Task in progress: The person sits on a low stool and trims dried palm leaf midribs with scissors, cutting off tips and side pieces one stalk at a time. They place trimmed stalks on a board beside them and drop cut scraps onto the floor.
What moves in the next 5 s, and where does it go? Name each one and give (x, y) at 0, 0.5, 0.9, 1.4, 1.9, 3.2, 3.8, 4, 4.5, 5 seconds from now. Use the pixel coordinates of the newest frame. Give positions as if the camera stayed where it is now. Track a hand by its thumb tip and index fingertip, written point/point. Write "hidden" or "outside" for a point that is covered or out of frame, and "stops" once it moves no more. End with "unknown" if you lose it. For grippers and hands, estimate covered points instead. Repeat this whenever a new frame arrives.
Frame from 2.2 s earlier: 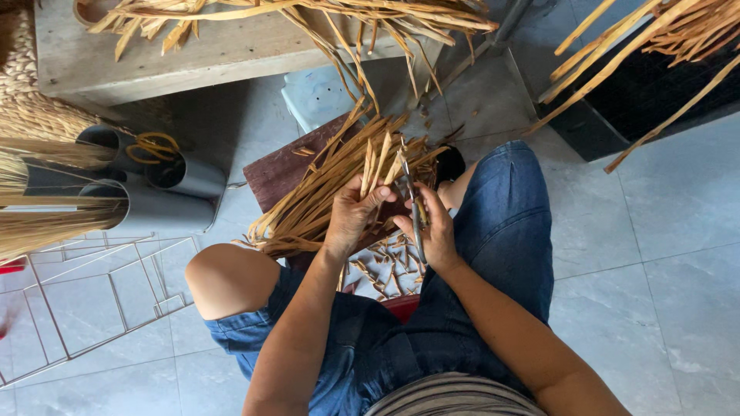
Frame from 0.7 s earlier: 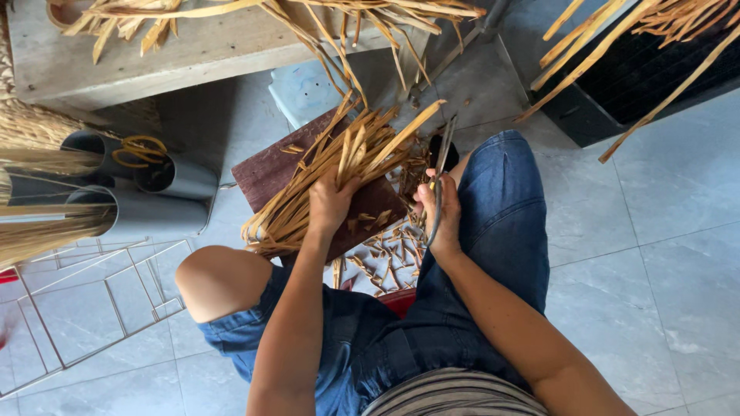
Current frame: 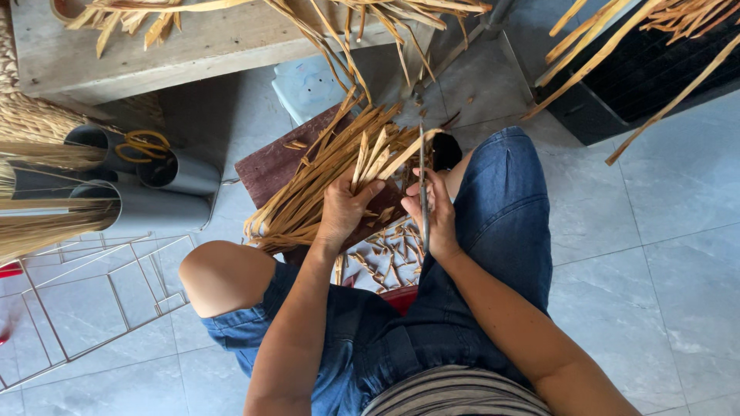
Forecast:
large metal scissors: (423, 177) (426, 179) (437, 173) (438, 173) (418, 181) (435, 176) (435, 176) (433, 175) (419, 180) (416, 184)
bunch of dried palm stalks: (365, 171) (381, 180) (366, 170) (361, 172) (350, 166) (353, 166) (359, 172) (354, 165) (350, 174) (368, 175)
left hand: (382, 183)/(376, 175) (393, 195)/(388, 183) (374, 179)/(372, 173) (362, 184)/(354, 177) (362, 178)/(352, 172) (361, 176)/(354, 173) (359, 189)/(348, 180) (357, 181)/(350, 171) (359, 194)/(358, 189) (380, 186)/(382, 180)
right hand: (404, 202)/(416, 171) (407, 198)/(416, 172) (421, 187)/(422, 178) (425, 181)/(423, 176) (402, 192)/(409, 171) (422, 184)/(421, 179) (424, 181)/(419, 179) (422, 181)/(418, 179) (407, 188)/(408, 171) (398, 199)/(404, 177)

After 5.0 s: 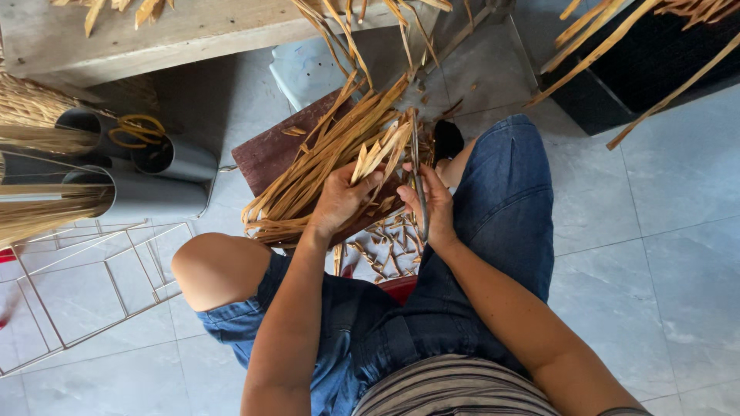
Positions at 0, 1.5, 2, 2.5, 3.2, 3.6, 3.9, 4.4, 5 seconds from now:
large metal scissors: (417, 173) (419, 180) (440, 167) (439, 166) (415, 177) (415, 181) (418, 179) (438, 166) (439, 165)
bunch of dried palm stalks: (369, 164) (374, 168) (360, 160) (357, 159) (369, 165) (373, 170) (380, 170) (360, 147) (351, 153)
left hand: (381, 176)/(383, 169) (386, 180)/(396, 182) (374, 178)/(358, 176) (369, 177)/(367, 170) (382, 179)/(380, 173) (386, 185)/(387, 180) (391, 189)/(391, 181) (368, 174)/(358, 167) (362, 170)/(360, 170)
right hand: (399, 189)/(405, 167) (401, 191)/(407, 178) (427, 172)/(424, 169) (423, 171)/(425, 162) (396, 190)/(409, 164) (395, 189)/(406, 163) (400, 187)/(406, 168) (425, 169)/(422, 167) (425, 170)/(425, 165)

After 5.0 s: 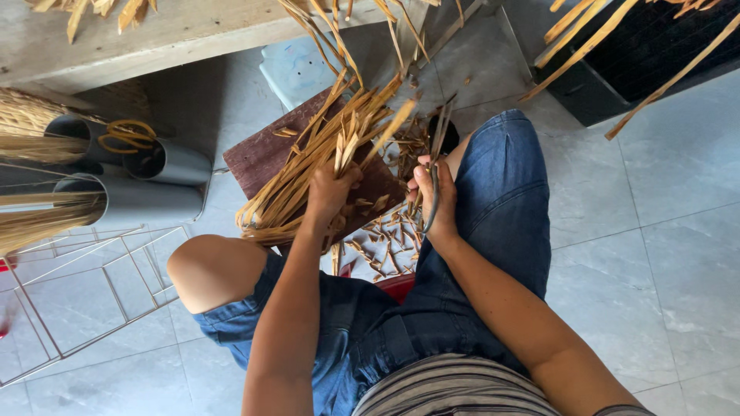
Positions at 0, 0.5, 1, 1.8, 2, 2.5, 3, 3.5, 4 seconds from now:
large metal scissors: (434, 162) (417, 168) (420, 171) (427, 166) (427, 168) (424, 164) (423, 162) (417, 174) (415, 170)
bunch of dried palm stalks: (346, 153) (357, 160) (370, 167) (318, 143) (325, 140) (314, 147) (309, 153) (359, 157) (343, 149)
left hand: (357, 169)/(355, 169) (369, 185)/(369, 177) (375, 184)/(377, 184) (332, 156)/(322, 152) (329, 159)/(316, 146) (328, 158)/(317, 146) (328, 163)/(320, 155) (386, 178)/(369, 160) (362, 162)/(362, 167)
right hand: (419, 168)/(419, 162) (400, 178)/(404, 163) (402, 179)/(406, 159) (412, 172)/(411, 168) (412, 175)/(411, 171) (410, 170)/(411, 159) (405, 171)/(408, 157) (399, 177)/(405, 162) (396, 183)/(403, 157)

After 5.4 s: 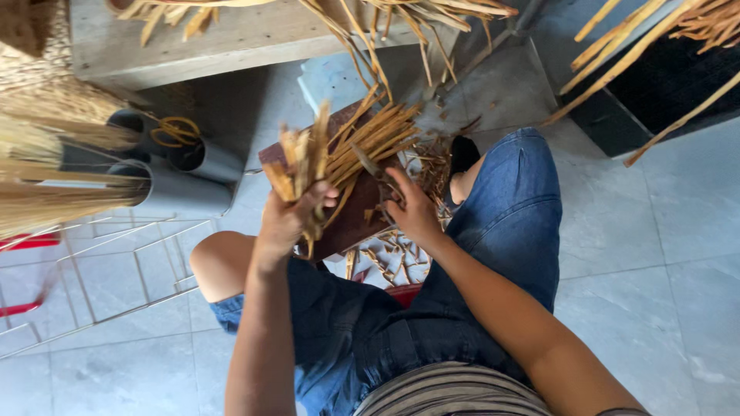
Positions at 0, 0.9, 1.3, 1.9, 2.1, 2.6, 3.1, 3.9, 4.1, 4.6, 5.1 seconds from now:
large metal scissors: (383, 180) (364, 188) (361, 183) (362, 178) (363, 179) (437, 174) (429, 173) (419, 183) (419, 183) (432, 179) (437, 176)
bunch of dried palm stalks: (301, 171) outside outside outside outside hidden hidden hidden hidden hidden hidden
bunch of dried palm stalks: hidden hidden hidden hidden hidden (349, 150) (363, 147) (387, 161) (392, 168) (391, 162) (358, 158)
left hand: (320, 186)/(323, 175) outside outside (289, 65)/(284, 60) (303, 117)/(301, 110) (354, 162)/(344, 155) (352, 164)/(348, 163) (383, 174)/(388, 168) (391, 179)/(394, 178) (390, 176)/(387, 175) (363, 171)/(353, 159)
right hand: (384, 200)/(387, 166) (371, 207)/(358, 172) (370, 204)/(359, 169) (368, 196)/(358, 160) (372, 201)/(367, 168) (433, 189)/(438, 166) (417, 191)/(428, 163) (404, 205)/(417, 166) (402, 205)/(418, 167) (416, 192)/(422, 172) (425, 181)/(424, 172)

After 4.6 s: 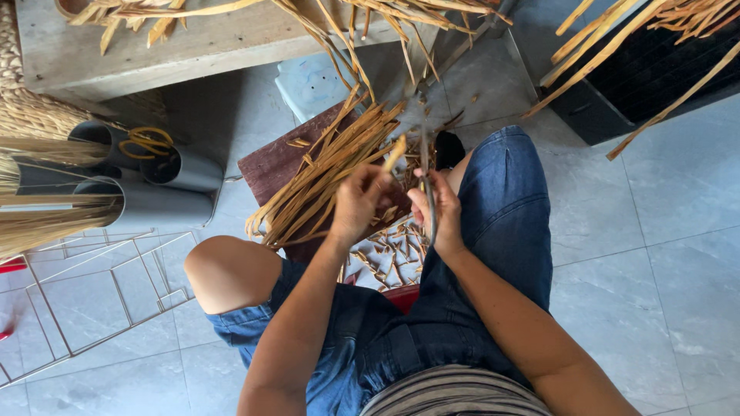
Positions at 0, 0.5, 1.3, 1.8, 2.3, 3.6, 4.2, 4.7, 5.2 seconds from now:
large metal scissors: (425, 179) (430, 176) (416, 184) (418, 183) (435, 179) (413, 191) (414, 188) (426, 178) (427, 176)
bunch of dried palm stalks: (386, 165) (353, 161) (366, 170) (381, 178) (356, 159) (372, 163) (381, 166) (343, 152) (349, 156)
left hand: (385, 178)/(382, 177) (358, 173)/(348, 163) (373, 184)/(372, 179) (387, 189)/(383, 188) (367, 167)/(356, 170) (383, 181)/(375, 180) (391, 183)/(387, 183) (357, 162)/(347, 167) (353, 175)/(342, 165)
right hand: (411, 192)/(416, 173) (419, 182)/(417, 173) (401, 198)/(408, 173) (402, 197)/(411, 171) (419, 183)/(422, 173) (394, 201)/(406, 173) (398, 198)/(403, 180) (412, 185)/(413, 177) (412, 183)/(415, 172)

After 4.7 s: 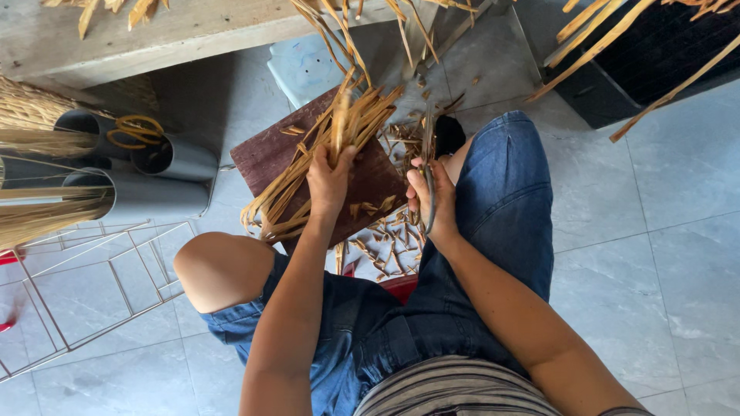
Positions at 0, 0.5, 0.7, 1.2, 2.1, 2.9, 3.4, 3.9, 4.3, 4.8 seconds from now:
large metal scissors: (425, 165) (426, 163) (426, 166) (413, 175) (421, 167) (418, 166) (415, 172) (426, 165) (425, 167) (418, 171)
bunch of dried palm stalks: (339, 139) (346, 143) (344, 141) (355, 153) (338, 136) (343, 133) (318, 136) (361, 148) (375, 151) (381, 156)
left hand: (353, 149)/(343, 155) (350, 162)/(339, 153) (348, 156)/(338, 150) (366, 174)/(358, 161) (354, 155)/(345, 151) (356, 153)/(357, 144) (338, 153)/(335, 142) (372, 172)/(371, 158) (379, 171)/(386, 170) (386, 176)/(390, 174)
right hand: (411, 172)/(411, 165) (410, 171)/(414, 159) (408, 174)/(416, 157) (395, 185)/(405, 161) (406, 174)/(408, 166) (406, 172)/(404, 167) (402, 184)/(404, 165) (411, 173)/(413, 158) (406, 177)/(414, 154) (397, 182)/(410, 158)

